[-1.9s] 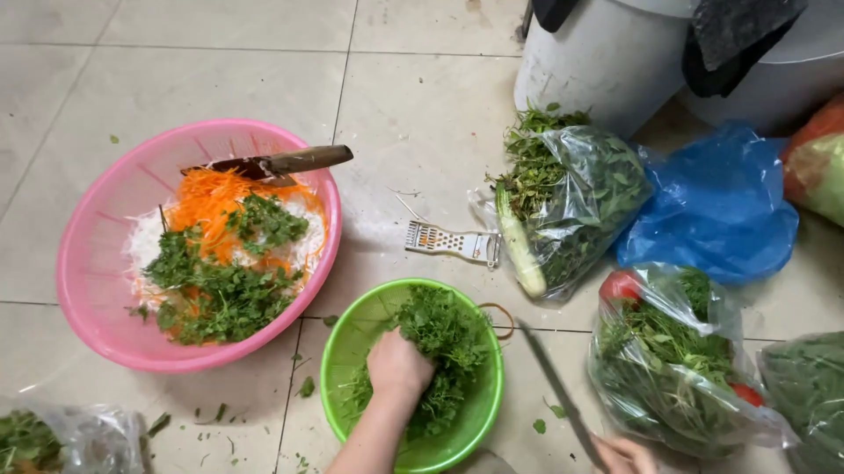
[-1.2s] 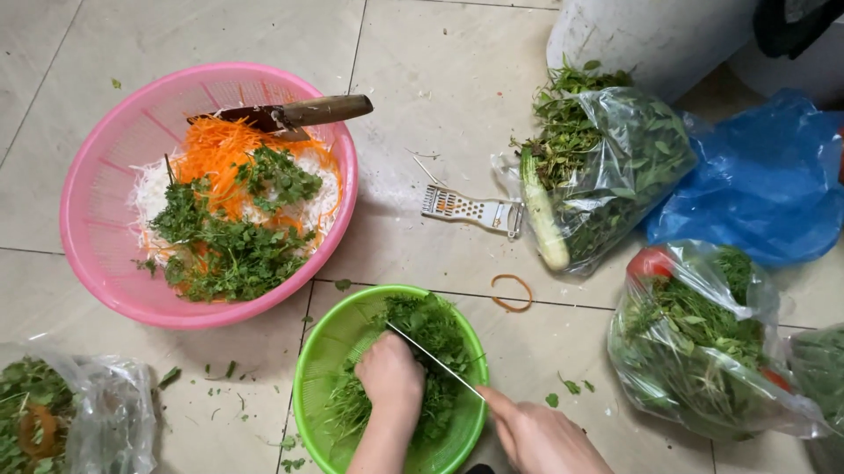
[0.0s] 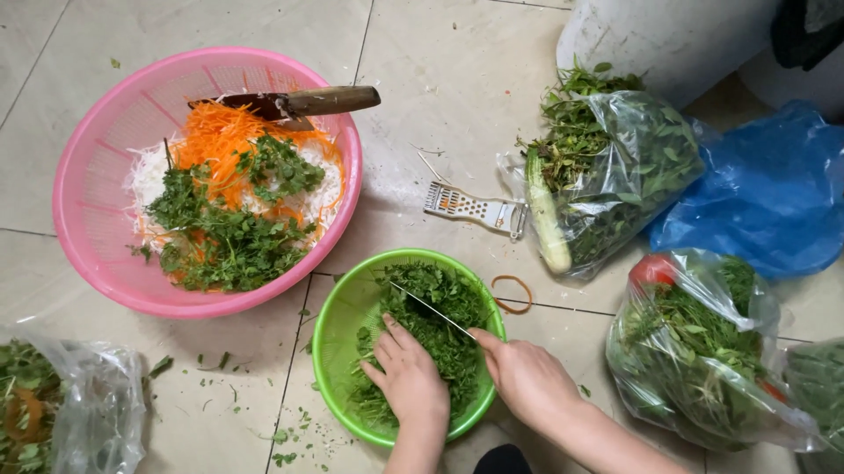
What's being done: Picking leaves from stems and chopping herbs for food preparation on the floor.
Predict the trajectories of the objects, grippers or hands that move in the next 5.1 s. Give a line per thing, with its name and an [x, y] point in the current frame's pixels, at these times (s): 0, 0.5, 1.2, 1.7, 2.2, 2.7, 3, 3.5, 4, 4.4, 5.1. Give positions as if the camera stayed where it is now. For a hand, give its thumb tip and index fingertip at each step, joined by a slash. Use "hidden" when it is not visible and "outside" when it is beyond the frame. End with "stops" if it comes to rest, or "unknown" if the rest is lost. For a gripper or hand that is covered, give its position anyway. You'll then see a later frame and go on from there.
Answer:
black-handled cleaver: [451, 323] [451, 320] [470, 355] [473, 355] [457, 386] [425, 375] [443, 391] [477, 410] [522, 377] [545, 358] [489, 316]
small green colander: [409, 348] [409, 348] [409, 348] [409, 348] [409, 348] [409, 348] [409, 348] [409, 348] [409, 348] [409, 348] [402, 368]
bunch of leafy green herbs: [415, 355] [409, 374] [396, 357] [404, 365] [385, 369] [385, 380] [379, 381] [359, 395] [272, 379] [311, 388] [383, 385]
left hand: [435, 372]/[384, 320] [408, 355]/[401, 351] [429, 373]/[354, 302] [444, 410]/[362, 349] [391, 383]/[382, 365] [382, 389]/[387, 371] [390, 394]/[380, 372] [369, 371]/[362, 368] [296, 347]/[314, 325] [328, 362]/[337, 360] [382, 386]/[384, 363]
right hand: [489, 357]/[470, 334] [494, 357]/[472, 332] [512, 406]/[490, 369] [512, 404]/[493, 369] [505, 448]/[479, 398] [461, 406]/[441, 382] [475, 421]/[455, 402] [501, 456]/[479, 427] [540, 424]/[543, 419] [540, 414]/[532, 379] [483, 362]/[472, 370]

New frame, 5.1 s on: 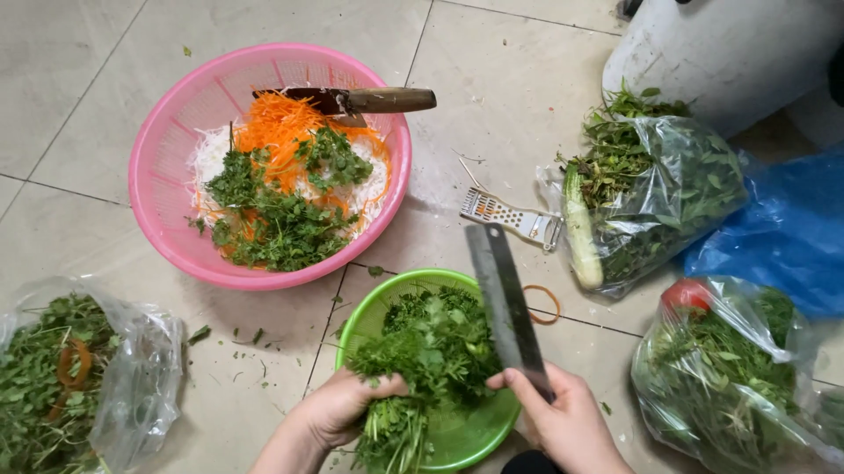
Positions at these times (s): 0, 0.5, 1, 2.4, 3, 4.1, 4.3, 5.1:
black-handled cleaver: [517, 329] [543, 321] [635, 187] [510, 247] [512, 252] [507, 258] [508, 260] [496, 270]
small green colander: [433, 369] [439, 369] [523, 324] [504, 294] [506, 296] [514, 299] [517, 301] [519, 306]
bunch of leafy green herbs: [406, 384] [264, 357] [101, 217] [299, 241] [310, 278] [255, 303] [258, 303] [300, 300]
left hand: [406, 385]/[408, 363] [268, 348]/[287, 333] [115, 225]/[152, 189] [335, 226]/[338, 217] [350, 317]/[392, 297] [248, 338]/[238, 291] [233, 332]/[236, 289] [276, 347]/[376, 311]
right hand: [508, 374]/[495, 381] [523, 356]/[538, 348] [629, 234]/[640, 237] [496, 295]/[493, 281] [494, 303]/[490, 289] [499, 304]/[490, 296] [502, 306]/[492, 298] [491, 312]/[481, 304]

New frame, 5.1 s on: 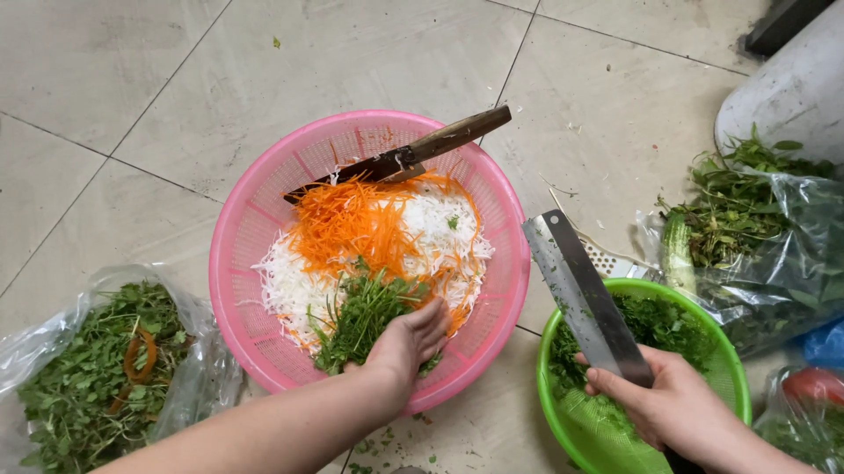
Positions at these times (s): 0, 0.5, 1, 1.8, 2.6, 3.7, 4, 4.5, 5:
black-handled cleaver: [600, 327] [602, 324] [597, 322] [427, 260] [432, 274] [408, 258] [461, 260] [474, 272] [435, 261]
small green colander: [642, 382] [640, 379] [636, 375] [618, 371] stops
bunch of leafy green herbs: [369, 320] [339, 263] [343, 263] [384, 236] [386, 239] [347, 255] [267, 271] [327, 228] [362, 232]
left hand: [341, 367]/[447, 343] [376, 298]/[399, 272] [327, 267]/[362, 238] [383, 264]/[343, 213] [388, 270]/[360, 241] [366, 292]/[348, 274] [285, 283]/[275, 283] [350, 247]/[337, 227] [405, 269]/[326, 210]
right hand: [592, 375]/[576, 361] [594, 375]/[578, 361] [590, 375]/[573, 361] [461, 312]/[468, 315] [459, 320]/[473, 319] [438, 300]/[437, 289] [494, 306]/[496, 313] [502, 319]/[487, 316] [471, 313]/[465, 311]

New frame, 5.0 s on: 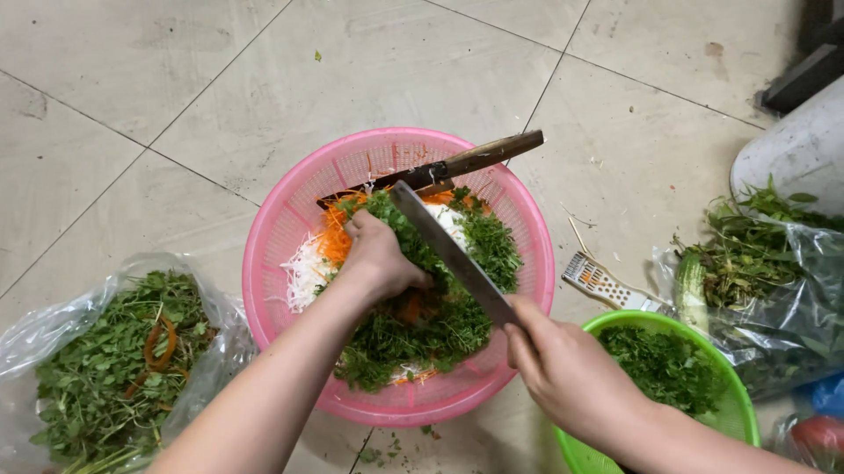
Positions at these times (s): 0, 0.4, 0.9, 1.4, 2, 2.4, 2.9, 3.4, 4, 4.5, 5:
black-handled cleaver: [475, 279] [464, 279] [444, 276] [432, 280] [488, 276] [483, 289] [473, 305] [457, 290] [552, 305] [549, 321] [542, 339]
bunch of leafy green herbs: [398, 245] [393, 252] [395, 253] [389, 265] [386, 252] [400, 258] [397, 278] [388, 301] [401, 290] stops
left hand: [438, 284]/[364, 220] [420, 295]/[370, 254] [391, 274]/[388, 266] [395, 301]/[371, 293] [411, 270]/[385, 248] [431, 282]/[382, 218] [404, 278]/[396, 269] [425, 314]/[425, 307] [401, 344]/[391, 273] [363, 353]/[351, 291] [473, 367]/[488, 305]
right hand: [508, 333]/[500, 330] [494, 330]/[497, 324] [477, 329]/[479, 323] [463, 315]/[462, 306] [508, 321]/[507, 328] [514, 338]/[513, 337] [501, 348]/[509, 351] [479, 325]/[474, 311] [573, 358]/[581, 366] [580, 373]/[559, 315] [590, 388]/[548, 349]

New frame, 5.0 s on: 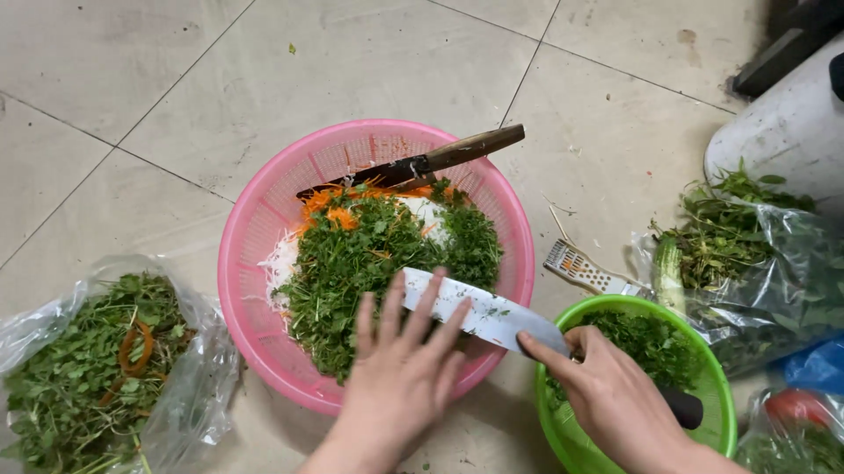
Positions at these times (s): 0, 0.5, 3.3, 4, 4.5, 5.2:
black-handled cleaver: [517, 327] [587, 311] [724, 430] stops
small green colander: [636, 391] [636, 391] [668, 431] [693, 451] outside outside
large pink colander: [376, 267] [376, 267] [287, 300] [330, 259] [318, 250] [332, 252]
left hand: [449, 357]/[461, 294] [360, 297]/[350, 298] [440, 359]/[437, 311] [421, 346]/[417, 301] [392, 337]/[389, 295] [379, 341]/[375, 294]
right hand: [565, 372]/[523, 336] [620, 380]/[609, 324] [584, 459]/[587, 456] outside/[563, 468] outside outside

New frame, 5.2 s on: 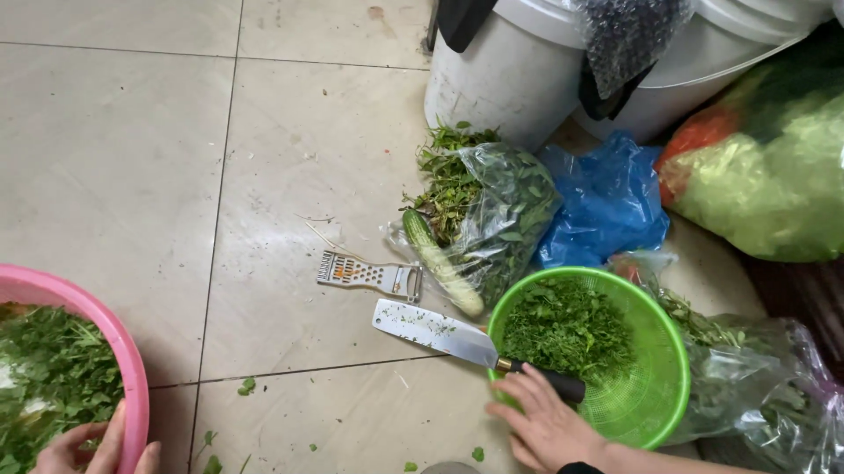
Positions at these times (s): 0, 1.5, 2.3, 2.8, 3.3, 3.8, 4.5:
black-handled cleaver: [468, 345] [612, 287] [342, 192] [214, 215] [207, 185] stops
small green colander: [588, 358] [585, 367] [255, 231] [205, 211] stops
large pink colander: [20, 392] [5, 407] outside outside outside outside outside
clear bag of leafy herb stems: [483, 217] [483, 217] [483, 217] [483, 217] [483, 217] [481, 213] [502, 285]
partly peeled cucumber: [440, 265] [440, 265] [440, 265] [440, 265] [440, 265] [440, 265] [474, 346]
left hand: [152, 448]/[120, 402] [147, 446]/[111, 405] [157, 459]/[125, 407] [144, 463]/[113, 411] [166, 458]/[129, 412] [151, 455]/[115, 410] [147, 453]/[112, 416]
right hand: [514, 441]/[488, 410] [646, 329]/[650, 311] [344, 252]/[347, 239] [243, 247]/[253, 228] [256, 326]/[251, 303] [393, 251]/[400, 256] [526, 345]/[527, 356]

